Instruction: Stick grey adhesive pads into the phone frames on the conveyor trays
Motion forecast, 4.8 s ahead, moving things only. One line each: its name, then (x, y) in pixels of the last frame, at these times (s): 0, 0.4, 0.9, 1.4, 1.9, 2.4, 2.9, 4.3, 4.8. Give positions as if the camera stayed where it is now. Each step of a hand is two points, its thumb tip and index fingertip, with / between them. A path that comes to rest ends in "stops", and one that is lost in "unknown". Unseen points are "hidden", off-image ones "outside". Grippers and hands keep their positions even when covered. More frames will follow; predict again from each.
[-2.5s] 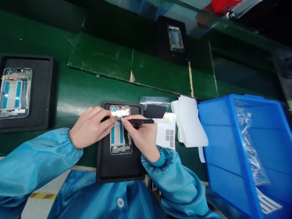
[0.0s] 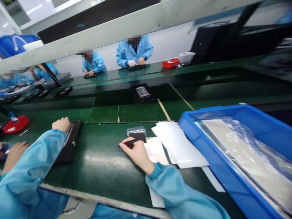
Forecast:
black tweezers: (129, 142) (126, 146) (124, 146) (139, 139) (158, 130) (155, 134) (152, 139) (155, 141) (152, 141)
black tray with phone frame: (68, 142) (72, 136) (72, 136) (72, 136) hidden hidden hidden hidden hidden
black tray with phone frame: (141, 93) (141, 93) (129, 97) (96, 121) (114, 161) stops
left hand: (75, 123)/(72, 123) (137, 107)/(135, 103) (124, 101)/(121, 101) (89, 115)/(87, 112) (122, 129)/(124, 126) (133, 133)/(134, 130) (134, 134)/(135, 133) (136, 135)/(137, 134) (136, 135)/(137, 135)
right hand: (122, 143)/(122, 144) (120, 149)/(123, 150) (119, 148)/(122, 149) (132, 134)/(131, 136) (147, 128)/(148, 125) (145, 133)/(147, 130) (142, 136)/(143, 133) (144, 137)/(145, 134) (141, 138)/(142, 136)

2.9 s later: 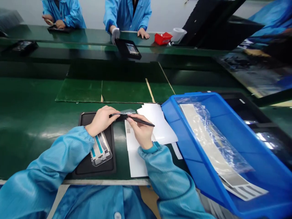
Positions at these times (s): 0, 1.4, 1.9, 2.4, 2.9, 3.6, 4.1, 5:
black tweezers: (140, 121) (143, 124) (139, 124) (140, 123) (146, 119) (107, 124) stops
left hand: (120, 115)/(121, 114) (122, 117)/(122, 116) (122, 117)/(122, 117) (122, 118)/(122, 116) (111, 106)/(111, 99) (97, 123)/(101, 122) (88, 131)/(91, 129) (89, 132)/(92, 131)
right hand: (129, 119)/(130, 115) (131, 119)/(133, 116) (128, 121)/(129, 119) (129, 119)/(131, 118) (133, 115)/(136, 114) (95, 129)/(99, 128) stops

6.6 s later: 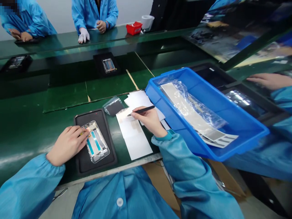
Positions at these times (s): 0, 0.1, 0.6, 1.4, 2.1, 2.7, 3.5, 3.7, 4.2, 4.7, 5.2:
black tweezers: (142, 110) (137, 114) (132, 116) (133, 116) (121, 120) (106, 122) (101, 126) stops
small grey adhesive pad: hidden hidden hidden hidden (103, 129) (90, 130) (88, 134) stops
left hand: (87, 137)/(90, 132) (95, 133)/(97, 129) (117, 121)/(118, 118) (118, 121)/(119, 119) (102, 127)/(103, 126) (89, 130)/(91, 131) (84, 136)/(86, 136) stops
right hand: (131, 114)/(132, 112) (127, 118)/(128, 116) (124, 118)/(125, 116) (124, 119)/(125, 117) (108, 124)/(112, 123) (95, 127)/(98, 123) (91, 131)/(94, 129) stops

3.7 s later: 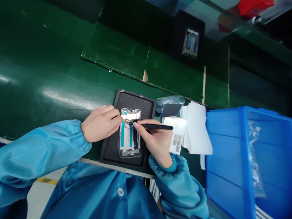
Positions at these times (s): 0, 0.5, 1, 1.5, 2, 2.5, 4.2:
black tray with phone frame: (129, 130) (129, 130) (129, 130) (129, 130) (129, 130) (129, 130) (41, 107)
left hand: (121, 122)/(120, 121) (121, 122)/(120, 121) (120, 122)/(119, 121) (120, 122)/(119, 121) (120, 122)/(120, 121) (122, 128)/(125, 123) (52, 58)/(46, 60)
right hand: (135, 123)/(138, 123) (134, 122)/(138, 121) (134, 123)/(138, 122) (135, 123)/(137, 122) (135, 123)/(137, 122) (135, 123)/(137, 122) (147, 120)/(144, 118)

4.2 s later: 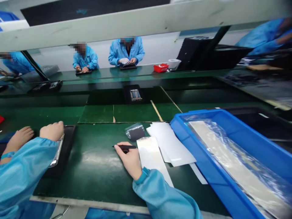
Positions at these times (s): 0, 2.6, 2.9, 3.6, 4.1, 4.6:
black tweezers: (125, 147) (124, 143) (131, 148) (154, 131) (152, 136) (150, 139)
black tray with phone frame: (134, 94) hidden (97, 127) (110, 166) stops
right hand: (117, 145)/(117, 145) (115, 145)/(117, 144) (118, 147)/(119, 146) (143, 129)/(145, 128) (141, 135)/(143, 133) (139, 136)/(140, 134)

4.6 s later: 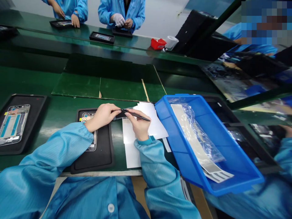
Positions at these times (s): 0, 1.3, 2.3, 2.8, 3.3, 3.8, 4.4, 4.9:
black tweezers: (137, 116) (110, 117) (101, 120) (101, 120) (101, 120) (102, 122) (151, 128) (155, 131)
black tray with phone frame: (94, 141) (93, 138) (93, 135) stops
left hand: (120, 111)/(122, 112) (87, 114)/(88, 112) (82, 128)/(84, 129) (82, 127)/(84, 128) (82, 127)/(84, 128) (85, 132)/(87, 129) (96, 128)/(100, 125) (132, 131)/(132, 129)
right hand: (126, 113)/(128, 111) (99, 119)/(102, 119) (89, 124)/(92, 124) (89, 124)/(92, 124) (90, 124)/(92, 124) (90, 125)/(92, 124) (139, 128)/(142, 127) (143, 130)/(145, 129)

